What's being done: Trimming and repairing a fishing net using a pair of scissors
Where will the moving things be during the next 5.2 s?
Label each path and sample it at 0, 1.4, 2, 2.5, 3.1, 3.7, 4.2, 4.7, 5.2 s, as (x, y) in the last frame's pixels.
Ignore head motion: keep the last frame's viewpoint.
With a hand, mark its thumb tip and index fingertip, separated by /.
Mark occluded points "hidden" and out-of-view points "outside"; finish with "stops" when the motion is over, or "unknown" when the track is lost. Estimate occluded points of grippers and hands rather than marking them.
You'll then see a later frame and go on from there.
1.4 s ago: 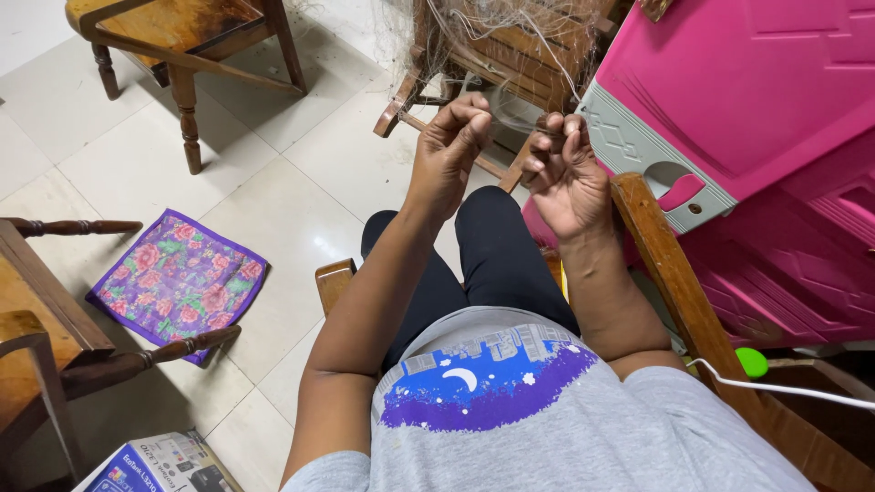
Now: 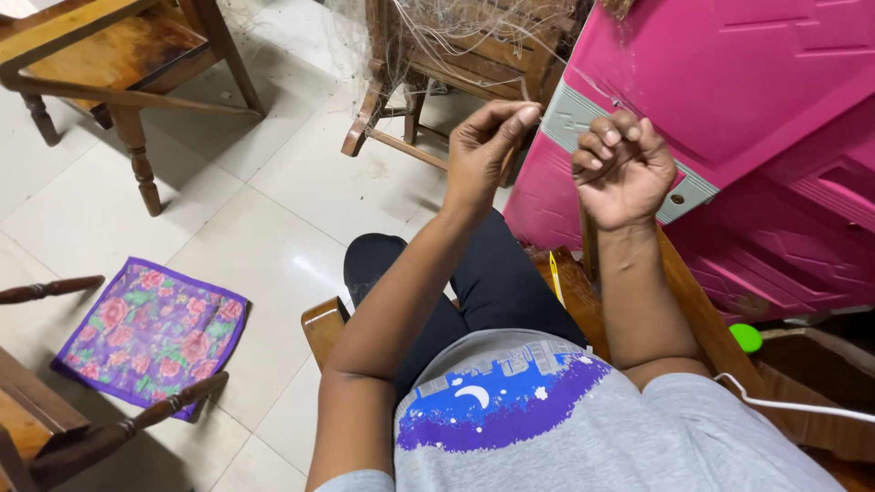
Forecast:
translucent fishing net: (472, 34) outside outside outside outside outside outside outside outside
left hand: (539, 110)/(537, 99) (496, 31)/(549, 15) (506, 48)/(554, 36) (525, 55)/(564, 44) (565, 55)/(581, 19) (569, 58)/(578, 20) (556, 58)/(573, 20) (574, 64)/(580, 19) (571, 85)/(583, 27)
right hand: (649, 120)/(636, 134) (616, 104)/(611, 117) (609, 101)/(603, 112) (603, 102)/(584, 92) (563, 22)/outside (583, 12)/(585, 17) (580, 18)/(580, 26) (593, 6)/(585, 1) (566, 5)/(582, 3)

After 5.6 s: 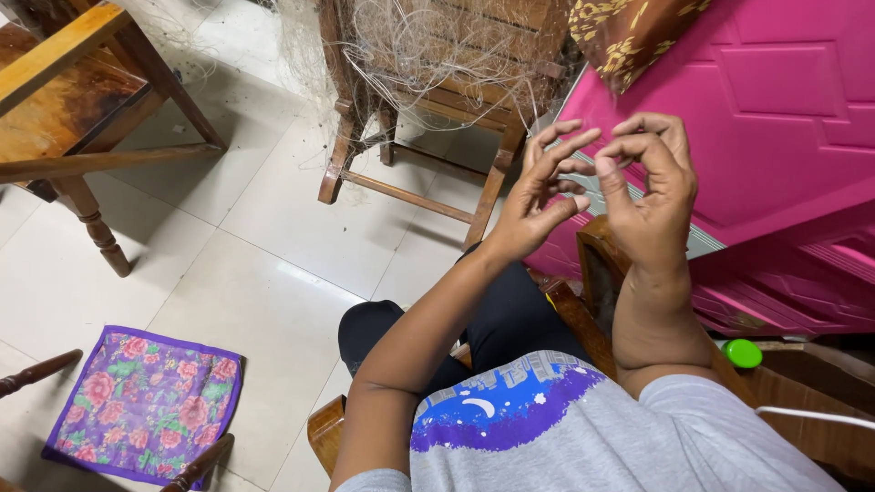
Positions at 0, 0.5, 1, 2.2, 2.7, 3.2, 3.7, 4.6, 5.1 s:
translucent fishing net: (431, 55) (440, 54) (437, 62) (381, 212) hidden hidden hidden hidden hidden
yellow netting needle: hidden hidden hidden (559, 329) (554, 303) (571, 314) (577, 267) (589, 256) (576, 315)
left hand: (588, 198)/(588, 132) (631, 220)/(640, 146) (641, 230)/(653, 154) (498, 242)/(448, 193) (473, 296)/(471, 277) (459, 285)/(461, 276) (471, 295)/(473, 285) (476, 227)/(477, 224) unknown
right hand: (600, 154)/(603, 156) (624, 150)/(625, 153) (627, 151)/(631, 153) (535, 312)/(558, 286) (546, 302)/(552, 293) (557, 292)/(562, 290) (574, 264)/(574, 262) (579, 242)/(579, 246) (566, 293)/(571, 285)

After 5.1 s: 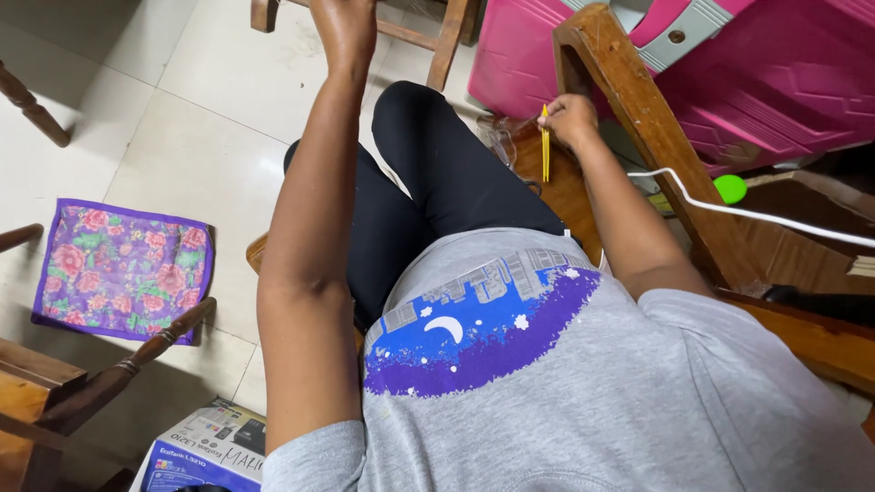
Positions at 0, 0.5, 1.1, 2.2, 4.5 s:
yellow netting needle: (545, 144) (537, 163) stops
right hand: (536, 122)/(543, 113) (533, 91)/(515, 130) (567, 52)/(564, 74) (545, 61)/(545, 69) (547, 155)/(525, 81)

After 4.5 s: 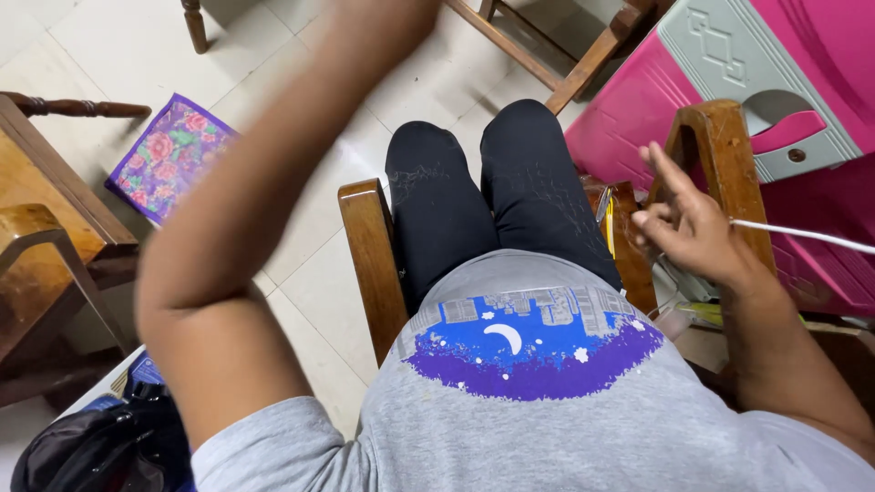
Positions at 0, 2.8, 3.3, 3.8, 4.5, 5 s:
right hand: (641, 219)/(649, 147) (689, 204)/(630, 127) unknown

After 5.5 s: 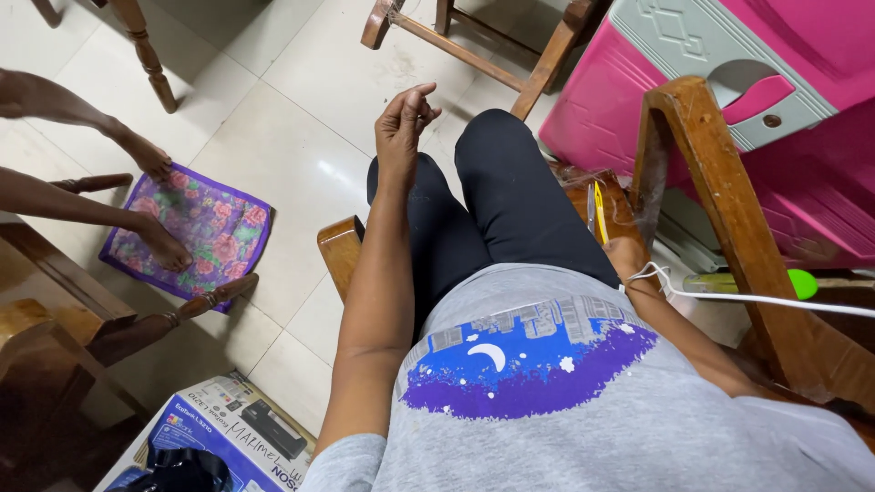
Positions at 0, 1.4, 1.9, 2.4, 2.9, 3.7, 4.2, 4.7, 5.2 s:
black-handled metal scissors: (592, 213) (609, 229) (637, 282) (699, 220) (613, 97) (644, 91) (632, 138) (683, 116) (704, 122)
left hand: (416, 95)/(433, 85) (442, 111)/(449, 98) (408, 92)/(422, 81) (424, 99)/(438, 89) (496, 149)/(515, 143) (502, 99)/(500, 72) (445, 76)/(459, 69) (458, 84)/(470, 86) (464, 93)/(480, 82)
right hand: (596, 248)/(602, 262) (613, 252)/(616, 256) (649, 320)/(640, 319) (675, 266)/(640, 253) (518, 143)/(541, 117) (512, 96)/(558, 59) (497, 129)/(549, 94) (526, 136)/(569, 96) (536, 130)/(577, 99)

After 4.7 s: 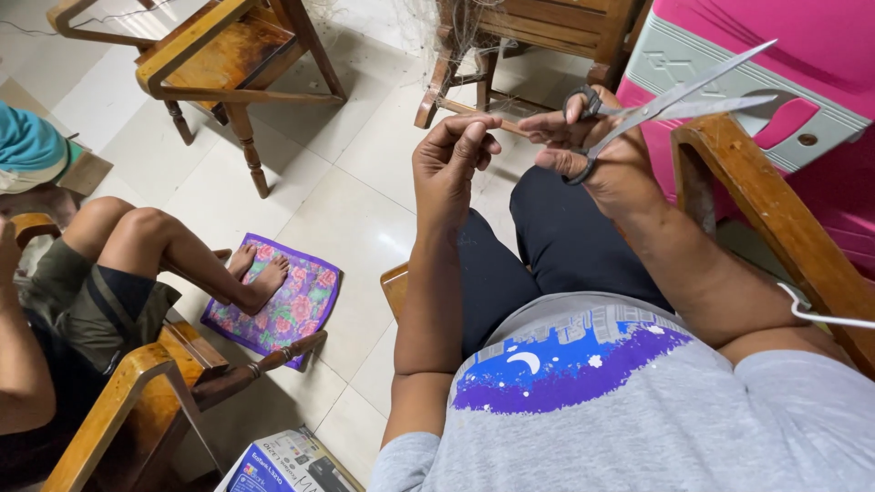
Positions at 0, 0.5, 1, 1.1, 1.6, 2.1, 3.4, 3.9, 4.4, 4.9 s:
translucent fishing net: (458, 34) (450, 42) (444, 66) (444, 65) (447, 67) stops
black-handled metal scissors: (643, 113) (660, 113) (573, 222) (570, 222) (576, 206) (576, 203) (579, 201) (578, 195) stops
left hand: (480, 126)/(491, 127) (484, 130)/(497, 121) (481, 129)/(490, 119) (488, 132)/(495, 122) (496, 133)/(504, 123) (498, 134)/(505, 124) (510, 137)/(518, 127) (512, 140)/(520, 129) (508, 137)/(515, 127) (503, 133)/(515, 125)
right hand: (540, 159)/(571, 124) (547, 153)/(578, 125) (559, 259)/(591, 249) (555, 260)/(590, 251) (560, 241)/(606, 230) (561, 236)/(608, 229) (560, 240)/(599, 242) (561, 236)/(606, 238) (564, 234)/(608, 237) (567, 235)/(595, 237)

